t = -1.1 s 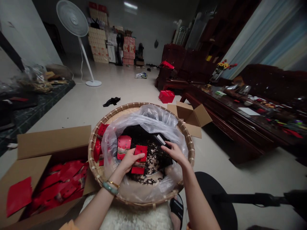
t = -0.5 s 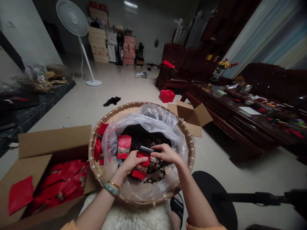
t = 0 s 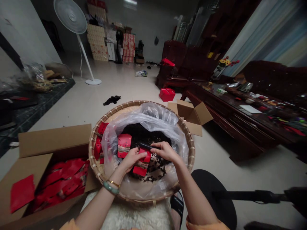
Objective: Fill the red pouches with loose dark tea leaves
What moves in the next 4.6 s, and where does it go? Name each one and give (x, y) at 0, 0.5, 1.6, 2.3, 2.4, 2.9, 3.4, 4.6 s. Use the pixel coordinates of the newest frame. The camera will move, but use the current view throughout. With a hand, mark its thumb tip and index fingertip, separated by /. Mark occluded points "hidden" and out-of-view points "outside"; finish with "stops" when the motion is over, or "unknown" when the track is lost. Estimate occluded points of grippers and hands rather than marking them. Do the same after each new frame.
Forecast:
red tea pouch: (142, 163) (141, 159) (140, 163) (139, 163) (139, 163) (138, 161) (138, 158) (93, 149)
black handheld heat sealer: (149, 147) (154, 145) (147, 147) (147, 148) (147, 148) (146, 148) (157, 150) (161, 154)
left hand: (149, 155)/(147, 152) (150, 157)/(146, 154) (143, 142)/(145, 145) (143, 142)/(145, 145) (143, 142)/(145, 144) (146, 152)/(145, 149) (141, 144)/(140, 147) (126, 147)/(125, 145)
right hand: (151, 150)/(148, 148) (154, 149)/(152, 146) (146, 148)/(146, 148) (146, 149)/(146, 149) (146, 149)/(146, 149) (147, 147)/(146, 151) (156, 149)/(160, 146) (131, 140)/(126, 136)

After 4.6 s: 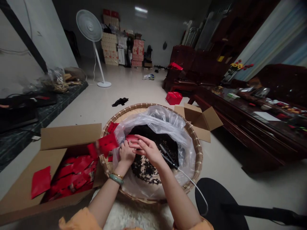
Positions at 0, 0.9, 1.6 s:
black handheld heat sealer: (168, 157) (170, 150) (175, 153)
red tea pouch: (132, 142) (132, 145) (142, 156)
left hand: (133, 147)/(133, 145) (128, 149)/(129, 141) (144, 149)/(143, 150)
right hand: (140, 140)/(135, 136) (168, 152)/(170, 144) (149, 149)/(148, 139)

